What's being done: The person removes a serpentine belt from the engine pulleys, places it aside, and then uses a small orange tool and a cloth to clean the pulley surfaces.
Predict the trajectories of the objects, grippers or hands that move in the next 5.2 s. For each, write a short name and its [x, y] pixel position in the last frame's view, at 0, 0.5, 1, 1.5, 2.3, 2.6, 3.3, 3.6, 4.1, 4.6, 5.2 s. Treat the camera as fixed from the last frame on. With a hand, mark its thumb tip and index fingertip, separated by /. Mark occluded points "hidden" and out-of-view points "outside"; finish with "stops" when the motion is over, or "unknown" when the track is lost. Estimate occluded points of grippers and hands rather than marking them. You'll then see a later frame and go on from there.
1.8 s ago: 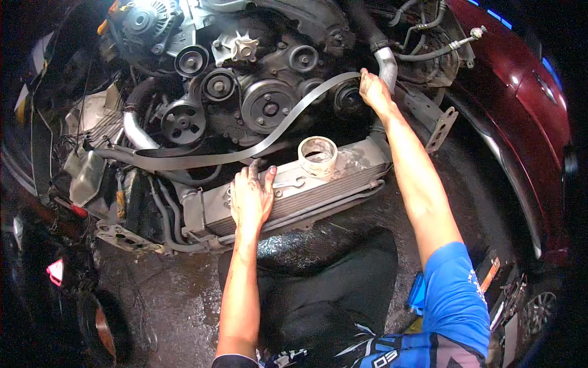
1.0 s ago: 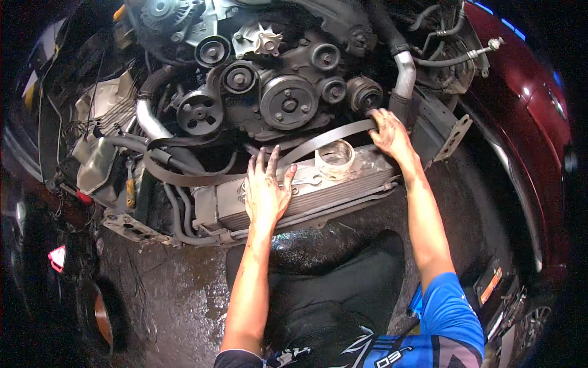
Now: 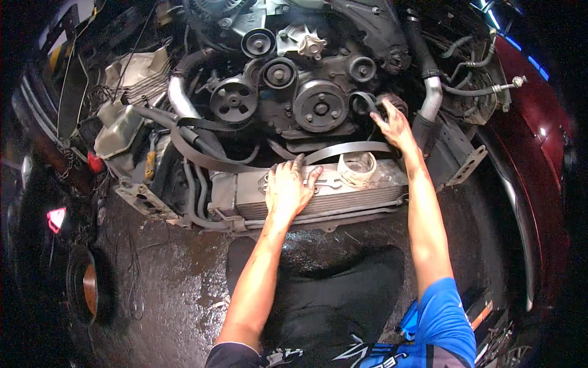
black serpentine belt: [317, 155] [313, 150] [320, 158] [232, 165] [225, 163] [223, 166] [222, 166] [221, 164] [220, 164] [221, 163] [230, 158]
right hand: [372, 110]/[379, 99] [373, 107]/[371, 95] [375, 91]/[373, 88] [375, 89]/[373, 79] [357, 90]/[375, 83] [351, 92]/[368, 83] [348, 98]/[351, 90] [351, 92]/[357, 86] [349, 93]/[354, 87] [353, 89]/[367, 84] [371, 120]/[377, 109]

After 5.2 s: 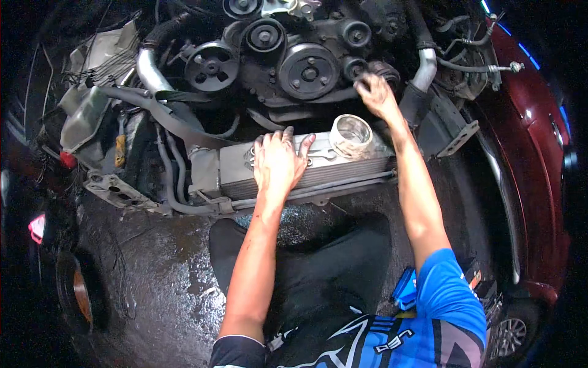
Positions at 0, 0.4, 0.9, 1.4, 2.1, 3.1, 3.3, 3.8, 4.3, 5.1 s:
black serpentine belt: [198, 137] [249, 105] [251, 94] [264, 68] [260, 117] hidden hidden hidden [516, 337] hidden
left hand: [311, 139]/[286, 129] [297, 142]/[273, 133] [298, 139]/[275, 133] [244, 108]/[226, 98] [194, 150]/[180, 155] unknown
right hand: [351, 88]/[356, 77] [316, 77]/[316, 81] [275, 21]/[280, 16] [326, 70]/[320, 60] [328, 101]/[329, 91] unknown

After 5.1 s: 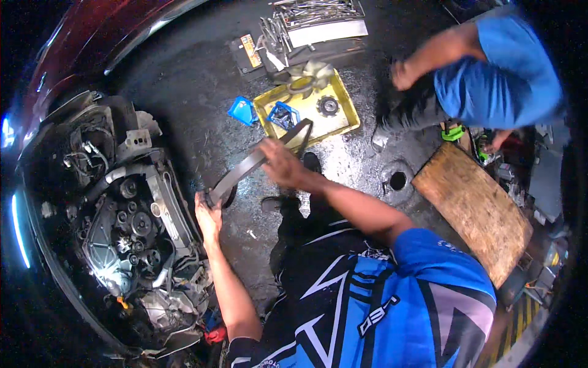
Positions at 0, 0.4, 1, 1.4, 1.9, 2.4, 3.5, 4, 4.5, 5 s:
black serpentine belt: [241, 171] [259, 131] [195, 205] [190, 188] [183, 167] [205, 174] [214, 168] [233, 153] [316, 113] [341, 102]
left hand: [218, 199]/[203, 190] [221, 196]/[210, 188] [165, 241]/[145, 205] [153, 207]/[135, 207] [200, 175]/[176, 166] [226, 159]/[208, 153] [184, 183]/[192, 164] [206, 165]/[214, 153] [265, 207]/[264, 211] [273, 202]/[271, 203]
right hand: [262, 167]/[254, 149] [317, 85]/[303, 65] [257, 157]/[261, 137] [255, 172]/[234, 160] [252, 176]/[242, 170] [244, 186]/[233, 174] [236, 148]/[227, 144] [249, 144]/[247, 140] [327, 117]/[329, 115] [341, 114]/[355, 119]

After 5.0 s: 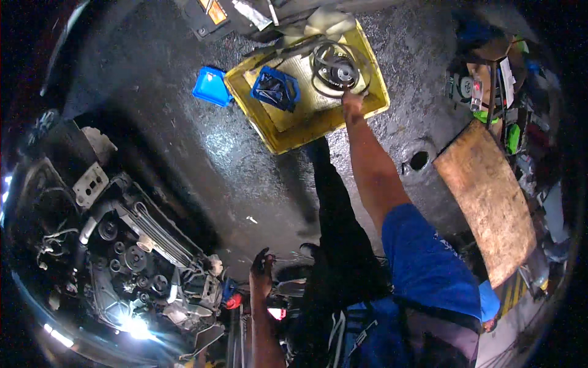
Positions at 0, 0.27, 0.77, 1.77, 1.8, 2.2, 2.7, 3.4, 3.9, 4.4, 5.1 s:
black serpentine belt: [338, 69] [313, 86] stops
small round tensioner pulley: [142, 282] [142, 282] [142, 282] hidden hidden hidden [143, 288] [143, 289] [144, 288] [142, 289] [140, 294]
left hand: [270, 257]/[268, 251] [263, 279]/[262, 272] [248, 293]/[253, 287] [145, 299]/[146, 293] [143, 297]/[145, 290] [146, 296]/[146, 291] [159, 289]/[156, 291] [160, 286]/[158, 284] [161, 288]/[161, 289] [156, 289]/[154, 288] [155, 290]/[155, 288]
right hand: [339, 88]/[359, 92] [324, 126]/[323, 125] [208, 157]/[210, 145] [152, 299]/[141, 301] [151, 296]/[140, 299] [159, 297]/[154, 291] [152, 285]/[140, 283] [153, 292]/[142, 282] [153, 290]/[155, 280] [153, 289]/[145, 280] [148, 292]/[139, 280]

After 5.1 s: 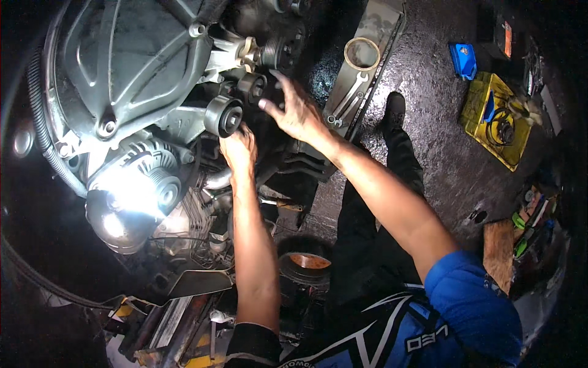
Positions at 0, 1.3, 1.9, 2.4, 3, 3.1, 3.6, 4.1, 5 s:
left hand: [244, 123]/[240, 120] [235, 127]/[230, 122] [246, 125]/[239, 122] [243, 121]/[237, 120] [289, 137]/[276, 108] [304, 107]/[286, 77] [286, 45]/[244, 29] [286, 59]/[245, 36] [323, 58]/[284, 31]
right hand: [259, 104]/[273, 69] [247, 101]/[262, 81] [283, 78]/[270, 115] [273, 77]/[266, 110] [347, 84]/[353, 83] [339, 63]/[345, 55] [278, 22]/outside [305, 27]/[313, 27] [308, 8]/[308, 26]

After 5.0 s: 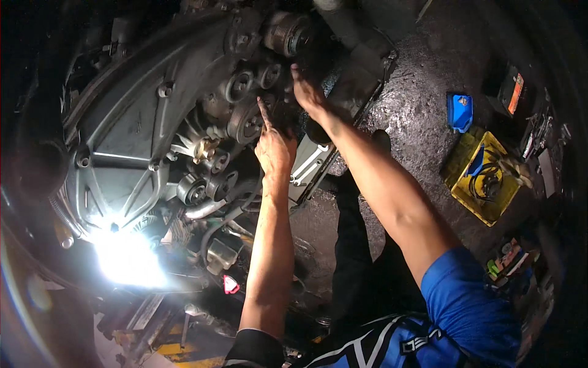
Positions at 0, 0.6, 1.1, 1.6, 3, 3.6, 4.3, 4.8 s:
left hand: [284, 132]/[248, 106] [288, 119]/[269, 87] [291, 120]/[265, 84] [322, 272]/[318, 267] [312, 283]/[318, 283] [323, 284]/[326, 282] [311, 272]/[310, 265] [296, 252]/[292, 250]
right hand: [279, 73]/[282, 86] [260, 84]/[276, 66] [293, 85]/[288, 78] [418, 154]/[417, 155] [438, 215]/[436, 212] [442, 198]/[440, 195] [465, 179]/[457, 176] [445, 240]/[441, 234]

